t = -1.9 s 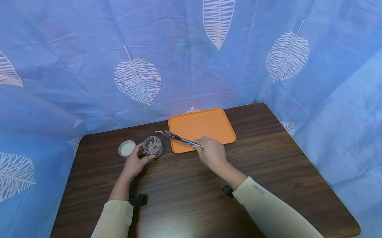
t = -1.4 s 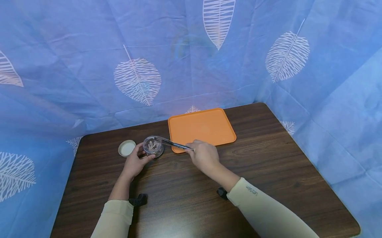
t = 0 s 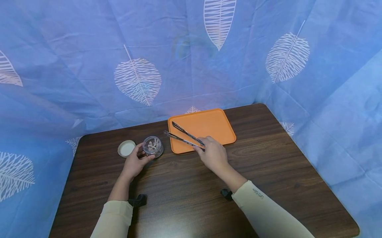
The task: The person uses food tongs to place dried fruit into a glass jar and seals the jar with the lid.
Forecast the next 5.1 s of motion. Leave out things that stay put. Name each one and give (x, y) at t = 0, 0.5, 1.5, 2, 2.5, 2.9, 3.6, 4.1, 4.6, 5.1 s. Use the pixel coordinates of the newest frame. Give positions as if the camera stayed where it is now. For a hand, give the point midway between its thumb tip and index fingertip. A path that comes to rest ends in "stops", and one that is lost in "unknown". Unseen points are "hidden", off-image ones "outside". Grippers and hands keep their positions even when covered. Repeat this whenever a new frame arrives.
metal food tongs: (188, 138) (200, 137) (238, 134) (250, 137) (251, 138) (251, 139) (251, 138) (253, 146) stops
right hand: (199, 143) (211, 143) (249, 142) (261, 145) (262, 149) (262, 149) (252, 144) (221, 144) (190, 147) (170, 144)

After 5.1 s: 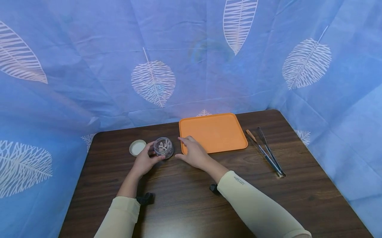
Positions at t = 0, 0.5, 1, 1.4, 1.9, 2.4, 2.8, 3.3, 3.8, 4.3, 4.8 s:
white jar lid: (138, 148) (138, 148) (138, 148) (138, 148) (138, 148) (138, 147) (138, 147) (138, 147) (140, 148) (144, 147) (148, 145)
left hand: (165, 148) (165, 149) (164, 149) (164, 150) (155, 150) (141, 150) (139, 147) (140, 148) (143, 149) (147, 147) (152, 145)
right hand: (181, 146) (172, 146) (170, 146) (170, 146) (169, 146) (169, 146) (169, 146) (170, 147) (168, 148) (169, 147) (172, 145)

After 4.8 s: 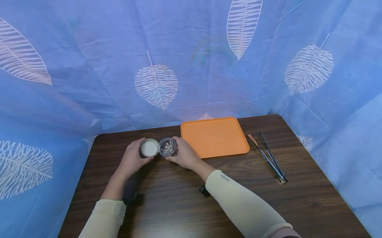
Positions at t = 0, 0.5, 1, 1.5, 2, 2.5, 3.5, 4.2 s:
glass jar: (168, 148) (172, 148) (176, 150) (178, 152) (180, 154) stops
white jar lid: (150, 148) (156, 146) (166, 148) (169, 150) (170, 152) stops
left hand: (153, 147) (161, 145) (171, 147) (175, 149) (176, 150) (177, 153) (175, 150) (178, 152)
right hand: (173, 148) (176, 148) (178, 151) (180, 152) (180, 153) stops

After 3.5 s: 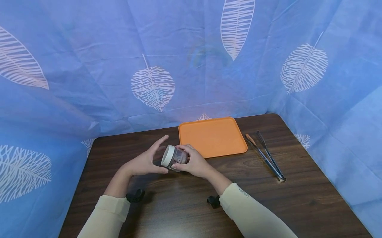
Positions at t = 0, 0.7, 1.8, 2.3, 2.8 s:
glass jar: (178, 158) (178, 155) (179, 159) (182, 164) (188, 171)
white jar lid: (168, 156) (168, 154) (173, 152) (180, 156) (187, 166)
left hand: (173, 151) (176, 152) (179, 156) (184, 160) (189, 169)
right hand: (178, 155) (177, 156) (183, 154) (189, 158) (194, 169)

